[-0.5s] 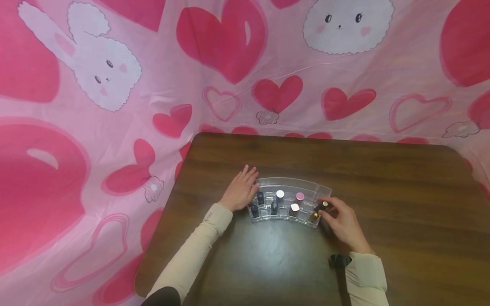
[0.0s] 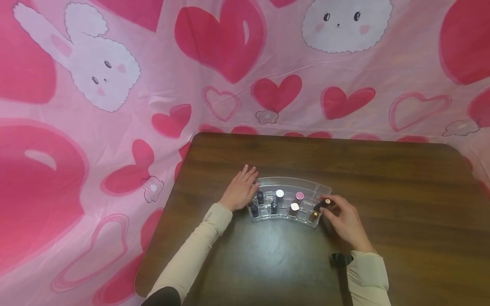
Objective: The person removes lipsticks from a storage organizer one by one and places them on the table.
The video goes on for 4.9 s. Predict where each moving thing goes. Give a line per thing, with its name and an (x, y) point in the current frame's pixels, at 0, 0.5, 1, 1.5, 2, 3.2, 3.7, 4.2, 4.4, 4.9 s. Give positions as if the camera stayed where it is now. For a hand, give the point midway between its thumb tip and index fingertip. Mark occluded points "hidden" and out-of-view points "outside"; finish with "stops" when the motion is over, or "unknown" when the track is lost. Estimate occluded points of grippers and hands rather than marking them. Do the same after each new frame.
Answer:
black lipstick with gold-dotted cap: (324, 204) (326, 202) (326, 200) (329, 198) (334, 197) (348, 194) (347, 195) (345, 197) stops
right hand: (324, 207) (325, 203) (325, 201) (328, 199) (333, 197) (348, 194) (348, 195) (347, 197) stops

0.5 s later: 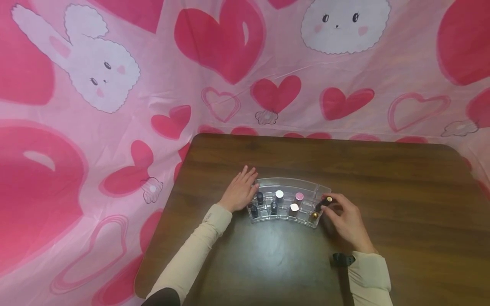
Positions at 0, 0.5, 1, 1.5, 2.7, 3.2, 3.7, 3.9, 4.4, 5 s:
black lipstick with gold-dotted cap: (325, 202) (326, 201) (329, 199) (334, 197) (347, 194) (346, 195) (345, 197) stops
right hand: (325, 203) (325, 201) (328, 199) (333, 198) (348, 194) (347, 195) (346, 197) stops

